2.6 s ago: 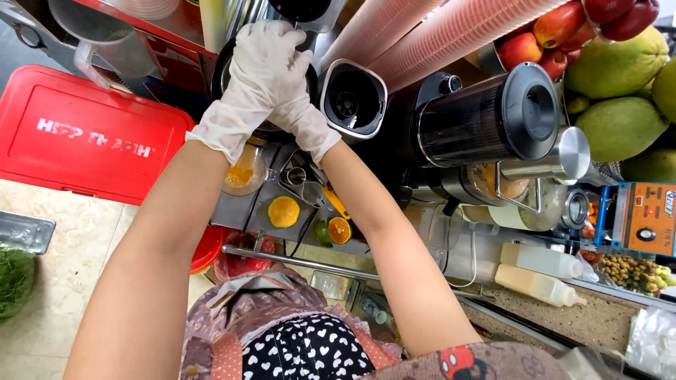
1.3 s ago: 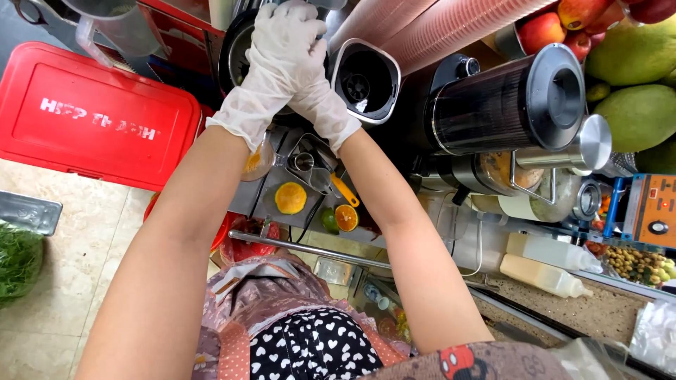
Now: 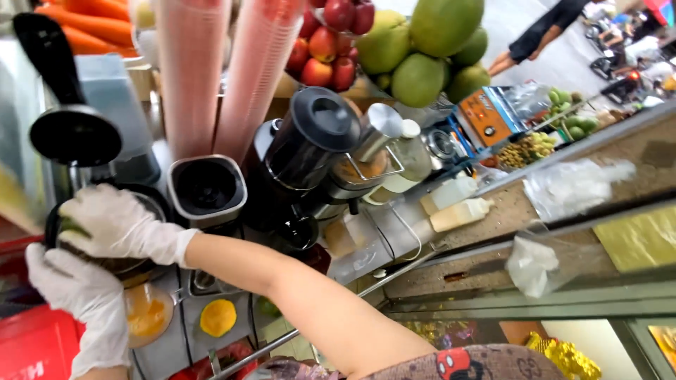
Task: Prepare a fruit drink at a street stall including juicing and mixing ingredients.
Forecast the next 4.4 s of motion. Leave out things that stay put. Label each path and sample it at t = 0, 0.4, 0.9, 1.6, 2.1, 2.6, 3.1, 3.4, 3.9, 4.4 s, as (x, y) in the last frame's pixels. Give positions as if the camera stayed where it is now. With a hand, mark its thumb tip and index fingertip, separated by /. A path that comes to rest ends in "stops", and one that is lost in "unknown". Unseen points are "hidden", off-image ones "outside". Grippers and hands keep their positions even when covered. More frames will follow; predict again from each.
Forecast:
left hand: (53, 257)/(36, 249) (51, 249)/(14, 246) (131, 188)/(113, 178) (147, 193)/(128, 184) (128, 195)/(114, 190) (124, 204)/(112, 198) (119, 200)/(111, 194) (136, 211)/(117, 197) (148, 204)/(126, 193) (138, 202)/(124, 193)
right hand: (67, 237)/(71, 216) (71, 238)/(65, 228) (93, 237)/(86, 207) (104, 235)/(90, 213) (103, 242)/(95, 221) (111, 246)/(103, 220) (110, 246)/(101, 223) (114, 245)/(102, 221) (132, 235)/(125, 215) (117, 243)/(119, 209)

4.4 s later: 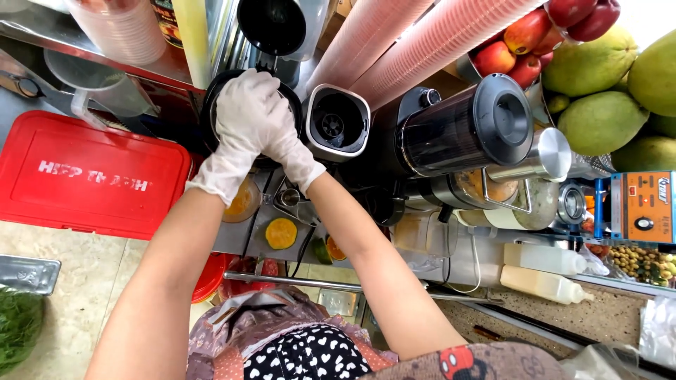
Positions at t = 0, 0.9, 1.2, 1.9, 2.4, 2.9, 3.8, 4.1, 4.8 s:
left hand: (280, 95)/(273, 81) (264, 81)/(257, 72) (275, 87)/(265, 69) (258, 85)/(259, 74) (241, 134)/(196, 83) (269, 164)/(200, 84) stops
right hand: (240, 121)/(256, 94) (233, 110)/(238, 90) (238, 110)/(244, 89) (236, 113)/(241, 94) (231, 107)/(233, 89) (230, 103)/(243, 84) (229, 99)/(239, 93) (226, 97)/(230, 81) (220, 95)/(230, 88)

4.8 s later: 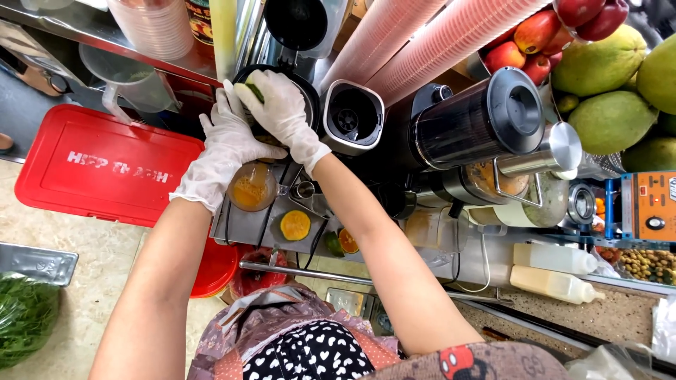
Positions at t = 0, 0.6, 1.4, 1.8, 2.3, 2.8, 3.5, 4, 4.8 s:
green-skinned orange half: (252, 93) (256, 100) (266, 97) (254, 103) (263, 96) (265, 104) (290, 237) (283, 222) (283, 222)
green-skinned orange half: (348, 240) (348, 240) (348, 240) (348, 240) (348, 240) (348, 240) (348, 240) (351, 241) (368, 217)
left hand: (286, 160)/(224, 80) (285, 160)/(223, 80) (286, 159)/(223, 79) (287, 160)/(223, 79) (287, 161)/(224, 81) (287, 162)/(225, 80) (281, 176)/(254, 129) (339, 274)/(332, 225) (326, 247)/(330, 222)
right hand: (241, 91)/(250, 86) (249, 98)/(250, 89) (255, 99)/(254, 90) (250, 110)/(250, 102) (252, 105)/(254, 92) (257, 106)/(257, 98) (302, 225)/(295, 222) (345, 240)/(361, 228) (381, 198)/(353, 189)

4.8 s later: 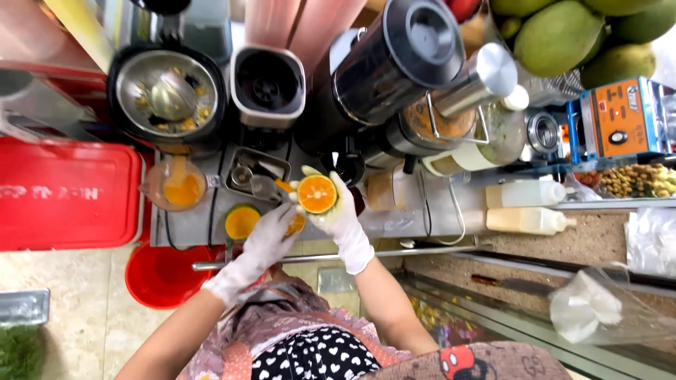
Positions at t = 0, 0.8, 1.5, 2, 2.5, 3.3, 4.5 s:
left hand: (294, 232)/(293, 206) (194, 45)/(178, 25) (202, 53)/(189, 31) (199, 48)/(181, 23) (204, 60)/(192, 40) (222, 66)/(214, 52) (227, 63)/(214, 71)
right hand: (337, 171)/(306, 167) (149, 79)/(152, 55) (155, 89)/(159, 57) (153, 79)/(151, 50) (180, 98)/(173, 66) (183, 103)/(183, 80) (182, 97)/(185, 87)

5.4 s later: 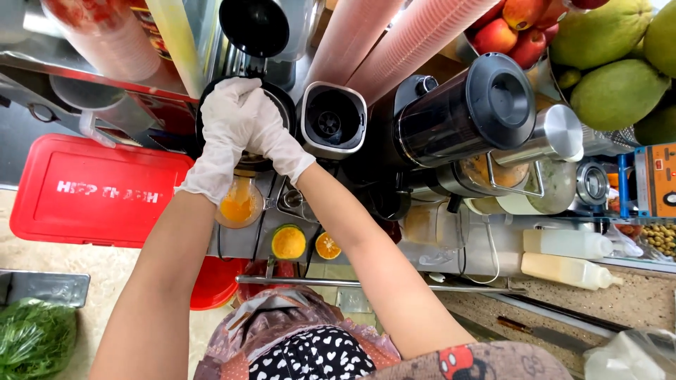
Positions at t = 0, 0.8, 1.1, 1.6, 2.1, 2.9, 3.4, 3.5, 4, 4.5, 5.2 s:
green-skinned orange half: hidden hidden hidden hidden hidden (211, 96) (216, 91) (213, 85) (219, 90) (217, 93) (251, 75)
left hand: (259, 93)/(257, 86) (277, 99)/(268, 85) (256, 94)/(251, 77) (258, 93)/(252, 74) (233, 101)/(195, 76) (254, 166)/(169, 94) (253, 156)/(169, 86) (251, 157)/(166, 85) (255, 161)/(170, 89) (252, 163)/(165, 89) (248, 163)/(160, 94)
right hand: (228, 122)/(232, 104) (239, 123)/(249, 98) (228, 122)/(234, 96) (234, 115)/(241, 97) (214, 117)/(213, 109) (205, 94)/(203, 88) (213, 90)/(211, 86) (211, 86)/(206, 83) (213, 94)/(211, 85) (208, 91)/(207, 87) (247, 38)/(229, 51)

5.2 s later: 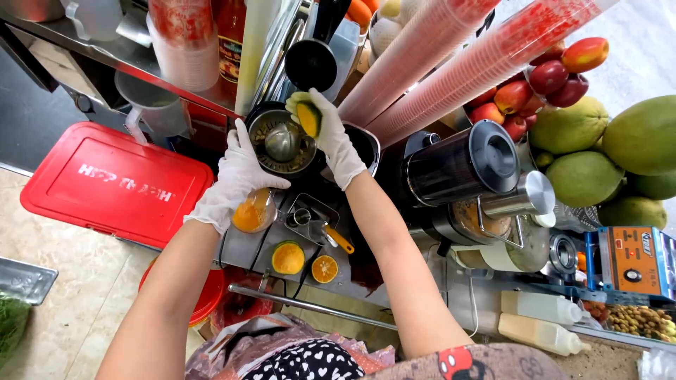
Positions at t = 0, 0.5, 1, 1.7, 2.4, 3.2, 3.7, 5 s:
green-skinned orange half: (308, 117) (277, 133) (291, 255) (285, 255) stops
green-skinned orange half: (324, 269) (324, 269) (324, 269) (336, 270) (281, 119) (283, 109) (287, 119) (275, 124)
left hand: (287, 187)/(231, 116) (290, 191)/(235, 117) (279, 176)/(240, 115) (274, 174)/(251, 123) (289, 181)/(237, 106) (288, 185)/(236, 110) (286, 186)/(233, 111) (284, 190)/(229, 119)
right hand: (313, 90)/(296, 96) (265, 136)/(274, 122) (295, 252)/(299, 242) (341, 270)/(328, 256) (267, 124)/(283, 100) (273, 114)/(281, 102) (274, 119)/(280, 117) (266, 127)/(272, 118)

